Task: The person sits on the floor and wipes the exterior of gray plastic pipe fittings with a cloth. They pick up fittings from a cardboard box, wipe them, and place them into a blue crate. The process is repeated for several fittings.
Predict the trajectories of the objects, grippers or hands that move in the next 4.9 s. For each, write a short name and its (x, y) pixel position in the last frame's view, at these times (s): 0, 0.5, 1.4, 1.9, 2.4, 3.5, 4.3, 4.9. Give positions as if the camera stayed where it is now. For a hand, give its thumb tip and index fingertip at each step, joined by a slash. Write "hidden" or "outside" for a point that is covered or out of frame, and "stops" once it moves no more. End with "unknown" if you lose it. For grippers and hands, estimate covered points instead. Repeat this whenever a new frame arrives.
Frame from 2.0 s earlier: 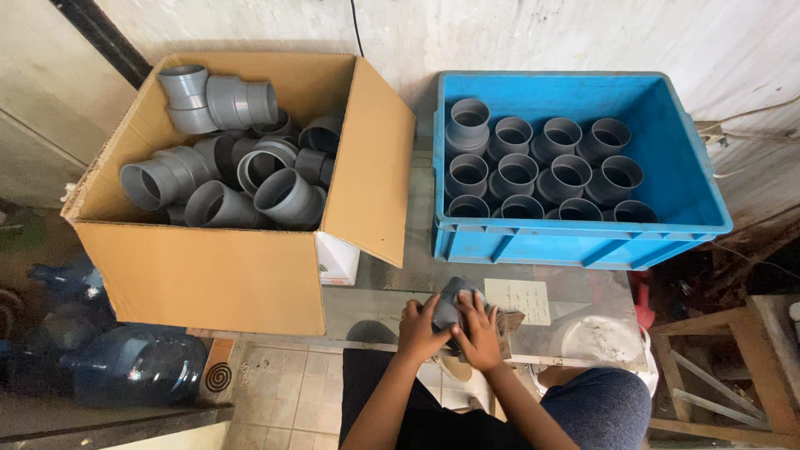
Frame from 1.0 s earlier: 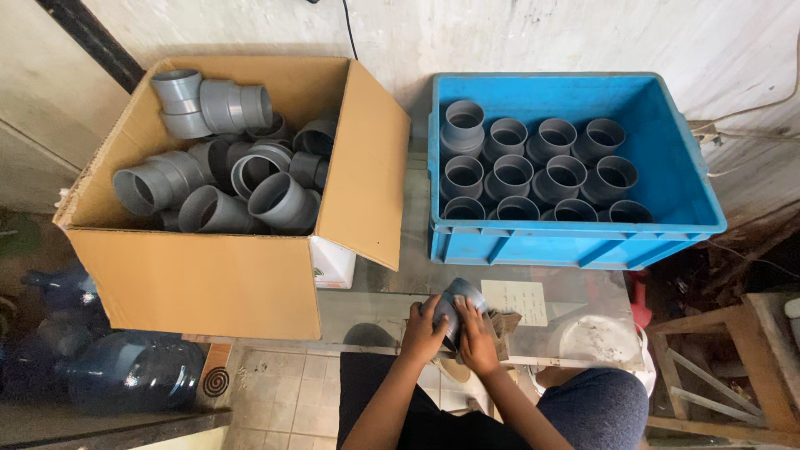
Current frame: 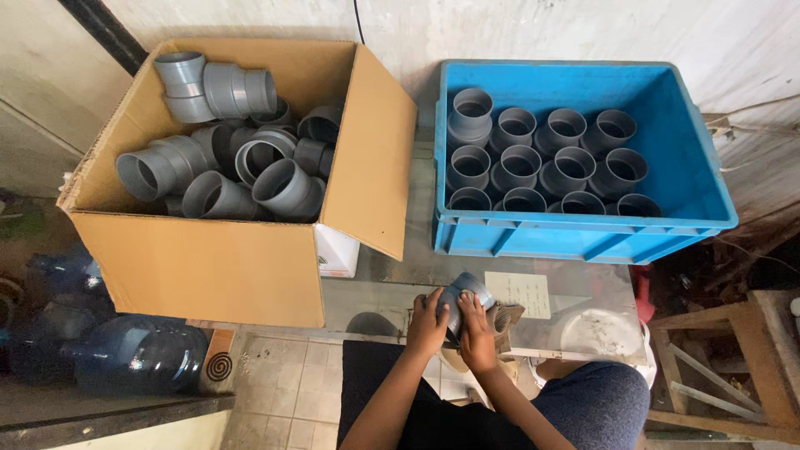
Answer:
left hand: (446, 306)/(442, 289) (441, 304)/(437, 288) (431, 301)/(431, 287) (460, 314)/(440, 284) (458, 325)/(433, 283) (453, 310)/(443, 284) (437, 296)/(437, 286) (433, 295)/(436, 290)
right hand: (469, 321)/(459, 298) (454, 323)/(459, 295) (443, 318)/(446, 286) (453, 305)/(461, 274) (451, 307)/(458, 275) (451, 305)/(462, 274) (462, 338)/(449, 311) (445, 337)/(450, 306)

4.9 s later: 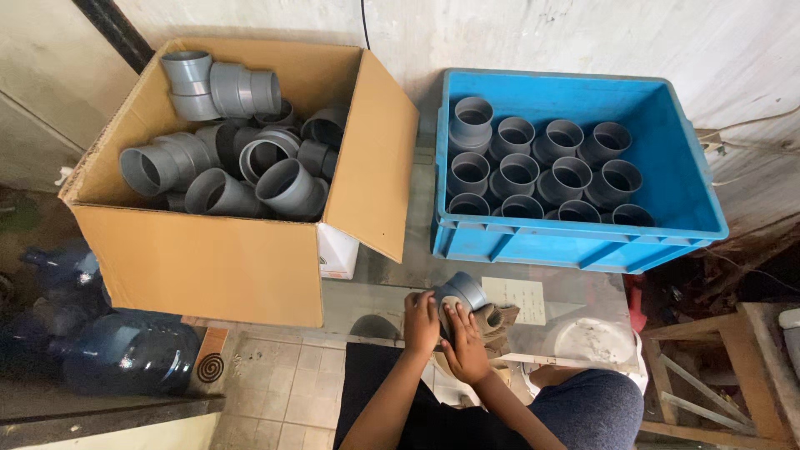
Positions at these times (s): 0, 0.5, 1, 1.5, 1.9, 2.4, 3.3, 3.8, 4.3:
left hand: (431, 298)/(434, 292) (462, 315)/(433, 287) (452, 309)/(441, 285) (461, 328)/(439, 282) (454, 322)/(438, 280) (453, 319)/(437, 281) (451, 326)/(436, 283) stops
right hand: (442, 340)/(448, 309) (461, 323)/(475, 290) (452, 333)/(464, 296) (457, 330)/(469, 301) (471, 320)/(476, 283) (467, 318)/(461, 281) (462, 340)/(444, 311) (461, 332)/(456, 292) (469, 336)/(466, 296)

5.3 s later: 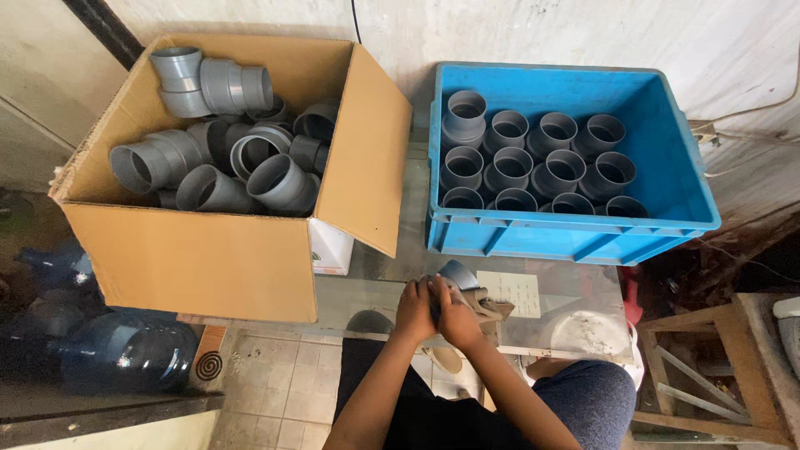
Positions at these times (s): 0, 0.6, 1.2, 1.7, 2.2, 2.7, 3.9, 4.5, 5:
left hand: (437, 321)/(426, 276) (442, 328)/(432, 281) (449, 330)/(426, 279) (461, 325)/(433, 281) (454, 332)/(438, 281) (450, 334)/(434, 280) (455, 328)/(425, 284) (452, 317)/(419, 286) (444, 313)/(427, 277)
right hand: (446, 313)/(438, 273) (448, 311)/(437, 276) (460, 318)/(452, 274) (461, 315)/(449, 276) (472, 317)/(452, 278) (465, 326)/(467, 284) (464, 311)/(458, 268) (450, 303)/(469, 270) (443, 318)/(449, 284)

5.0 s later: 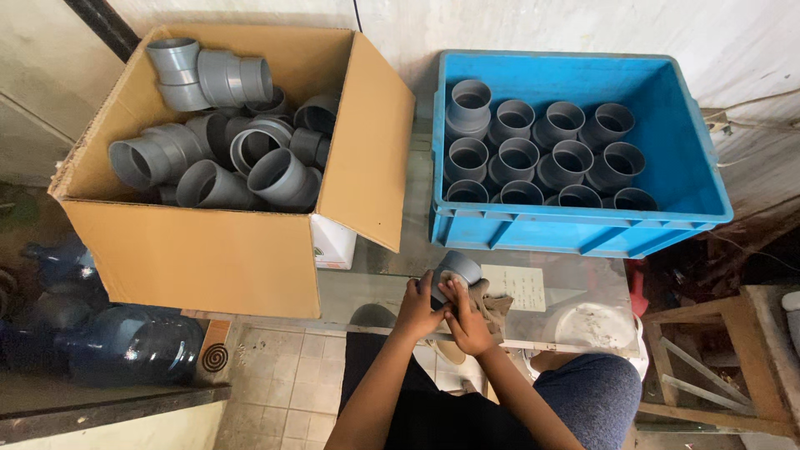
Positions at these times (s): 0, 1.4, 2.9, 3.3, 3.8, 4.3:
right hand: (447, 313)/(453, 279) (468, 329)/(451, 298) (473, 296)/(454, 264) (479, 318)/(463, 284) (463, 324)/(453, 279) (469, 330)/(448, 295)

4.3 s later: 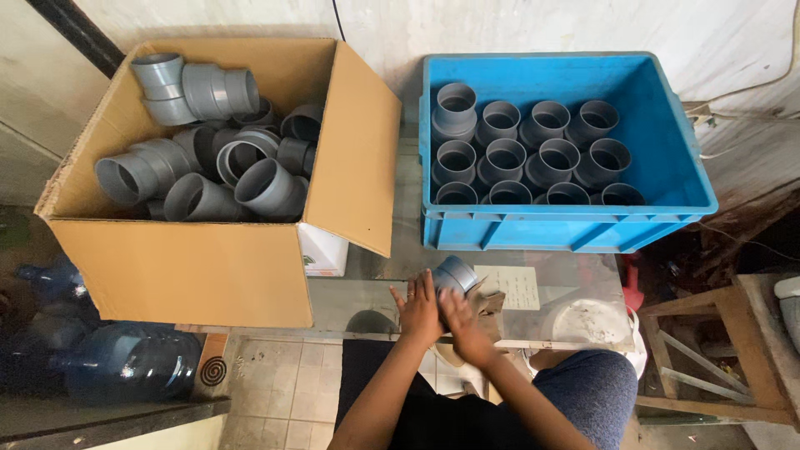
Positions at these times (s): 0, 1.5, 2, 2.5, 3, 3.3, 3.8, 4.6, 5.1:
brown wiping cloth: (486, 309) (479, 326) (490, 304) (494, 297) (492, 310) stops
left hand: (444, 296)/(427, 271) (462, 331)/(443, 283) (457, 329)/(438, 281) (455, 330)/(434, 282) (449, 328)/(431, 283) (445, 332)/(430, 283) (442, 328)/(429, 282) (440, 321)/(429, 283) (447, 328)/(429, 278)
right hand: (464, 332)/(441, 298) (478, 303)/(463, 265) (471, 302)/(458, 263) (475, 305)/(469, 262) (453, 335)/(445, 285) (453, 329)/(441, 298) (444, 324)/(438, 303) (441, 311)/(435, 290) (441, 324)/(443, 289)

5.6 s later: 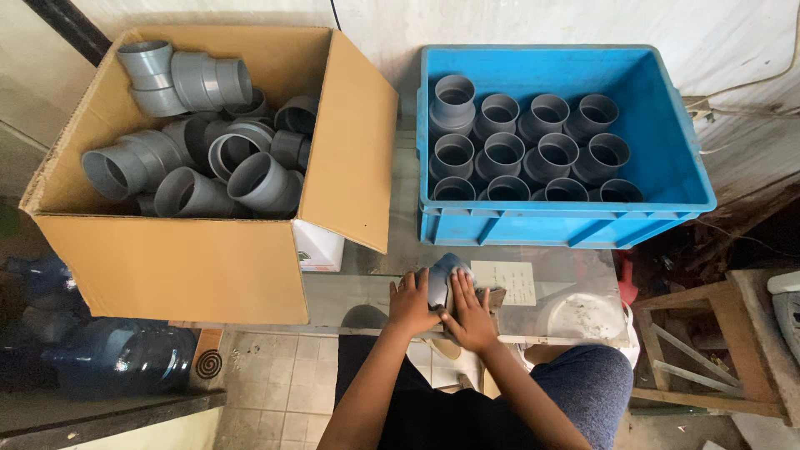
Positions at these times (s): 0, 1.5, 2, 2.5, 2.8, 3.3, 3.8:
left hand: (444, 313)/(424, 269) (450, 325)/(425, 271) (450, 326)/(426, 274) (458, 332)/(436, 281) (452, 326)/(432, 275) (453, 332)/(432, 280) (444, 313)/(429, 279)
right hand: (439, 314)/(451, 274) (463, 305)/(443, 272) (456, 314)/(438, 284) (448, 294)/(457, 265) (450, 330)/(458, 289) (465, 330)/(446, 302) (460, 335)/(439, 302)

